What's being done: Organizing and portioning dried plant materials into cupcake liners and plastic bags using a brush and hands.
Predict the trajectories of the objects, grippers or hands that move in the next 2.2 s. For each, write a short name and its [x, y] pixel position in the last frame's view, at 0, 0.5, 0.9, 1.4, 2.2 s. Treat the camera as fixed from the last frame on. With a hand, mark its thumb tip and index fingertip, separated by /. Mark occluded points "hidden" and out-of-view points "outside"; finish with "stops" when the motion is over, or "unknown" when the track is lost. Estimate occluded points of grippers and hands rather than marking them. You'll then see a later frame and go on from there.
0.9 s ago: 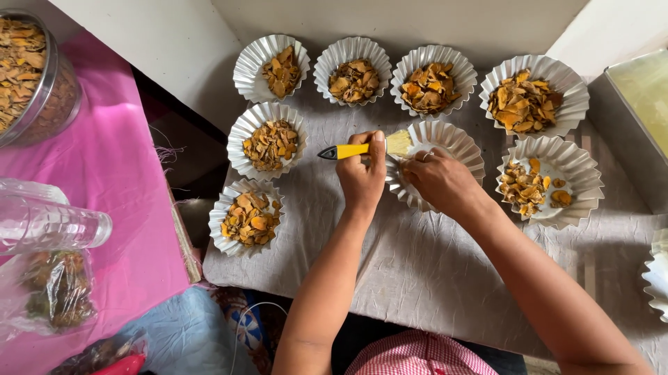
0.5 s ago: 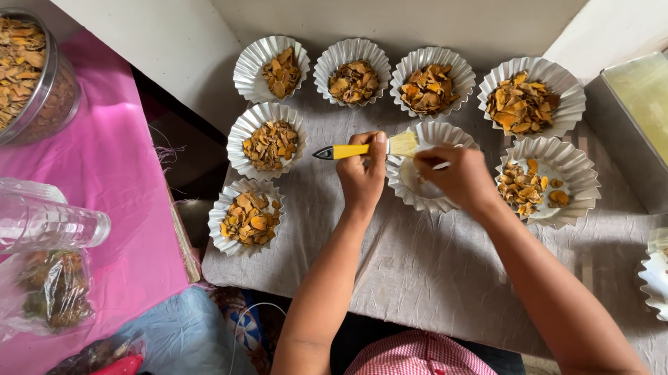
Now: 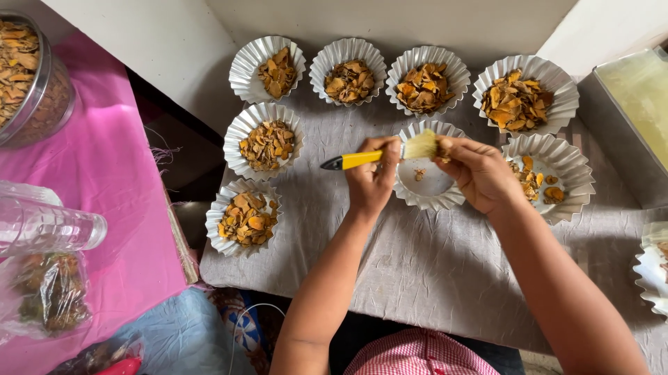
yellow-handled brush: [378, 155] [402, 162] [367, 145] [357, 144] [365, 147]
left hand: [394, 146]/[395, 143] [418, 159]/[418, 156] [387, 136]/[387, 131] [372, 132]/[372, 128] [380, 137]/[385, 139]
right hand: [450, 143]/[442, 139] [531, 165]/[530, 160] [432, 173]/[433, 156] [407, 159]/[407, 158] [530, 175]/[531, 160]

